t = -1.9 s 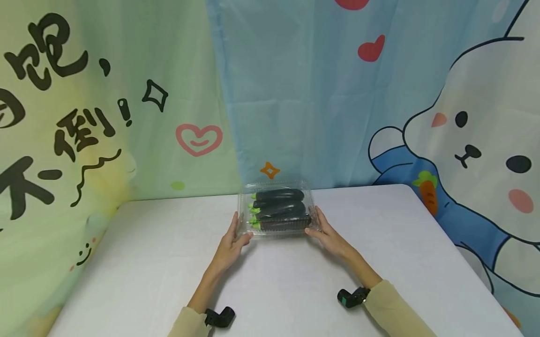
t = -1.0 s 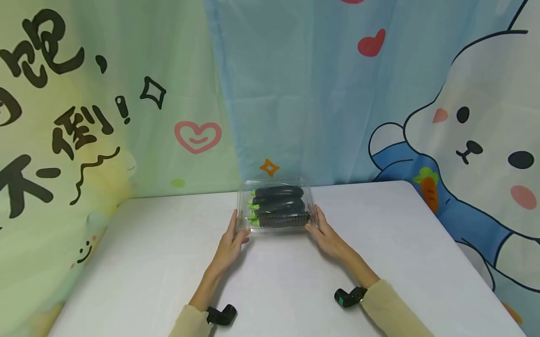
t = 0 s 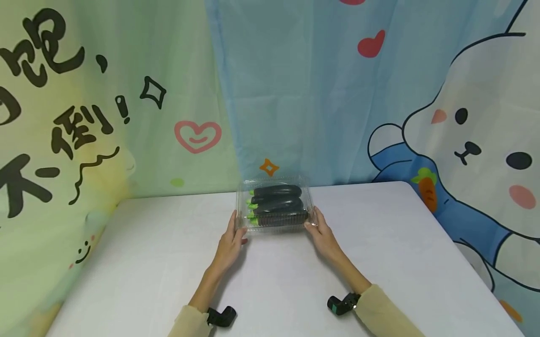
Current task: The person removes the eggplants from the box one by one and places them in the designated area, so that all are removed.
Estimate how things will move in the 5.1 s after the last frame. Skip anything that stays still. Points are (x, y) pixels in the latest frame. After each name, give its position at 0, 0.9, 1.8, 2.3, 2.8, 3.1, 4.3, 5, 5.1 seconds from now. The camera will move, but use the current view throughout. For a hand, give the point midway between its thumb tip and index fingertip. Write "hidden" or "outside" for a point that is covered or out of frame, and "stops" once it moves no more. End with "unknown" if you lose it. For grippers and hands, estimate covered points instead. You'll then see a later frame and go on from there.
left hand: (247, 216) (246, 216) (246, 217) (246, 215) (245, 214) (244, 212) (247, 206) stops

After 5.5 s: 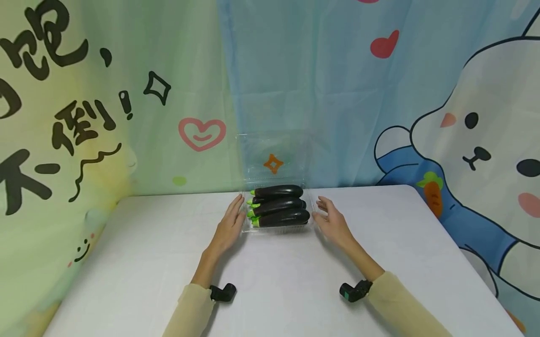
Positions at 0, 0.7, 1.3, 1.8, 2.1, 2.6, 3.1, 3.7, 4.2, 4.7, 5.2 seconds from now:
dark eggplant with green stem: (278, 191) (278, 191) (278, 191) (277, 192) (277, 190) (277, 191) (276, 191) (291, 183) (316, 183) (329, 182) (337, 184)
right hand: (321, 203) (294, 187) (280, 187) (275, 187) (272, 188) (271, 191) (269, 189) (289, 180) (313, 181) (325, 177) (332, 178)

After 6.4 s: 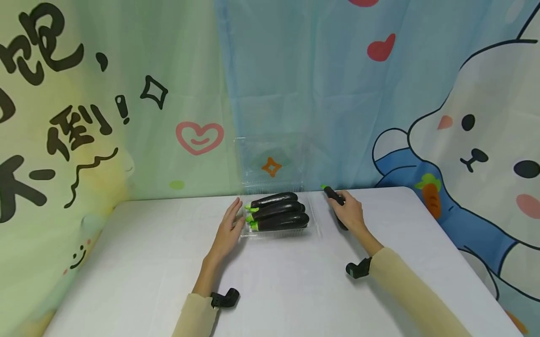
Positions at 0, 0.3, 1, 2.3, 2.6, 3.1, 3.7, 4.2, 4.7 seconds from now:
right hand: (337, 195) (338, 195) (333, 199) (333, 186) (314, 185) (289, 202) (279, 201) (273, 203) (272, 205)

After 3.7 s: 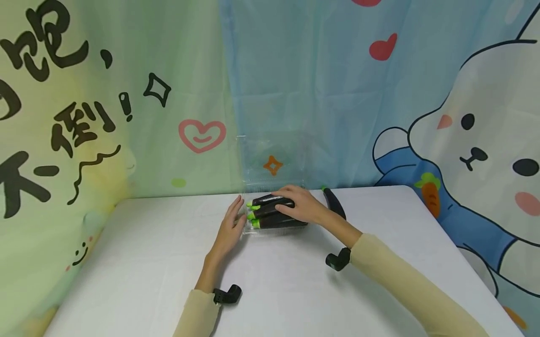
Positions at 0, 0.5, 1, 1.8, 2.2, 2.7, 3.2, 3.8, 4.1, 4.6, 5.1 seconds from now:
dark eggplant with green stem: (278, 207) (279, 207) (278, 207) (278, 208) (278, 205) (289, 195) (298, 191) (304, 190) (307, 188) (315, 186) (330, 185)
right hand: (281, 199) (275, 201) (273, 203) (272, 206) (274, 204) (290, 193) (299, 189) (303, 189) (305, 188) (313, 185) (328, 181)

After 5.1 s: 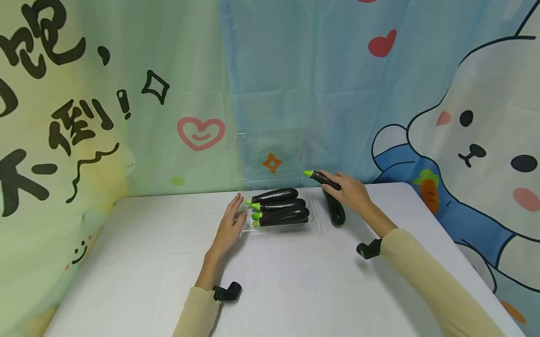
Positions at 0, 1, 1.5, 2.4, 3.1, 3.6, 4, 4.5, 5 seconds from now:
dark eggplant with green stem: (329, 183) (353, 188) (356, 191) (355, 196) (352, 198) (351, 199) stops
right hand: (327, 179) (354, 183) (353, 186) (357, 189) (355, 191) stops

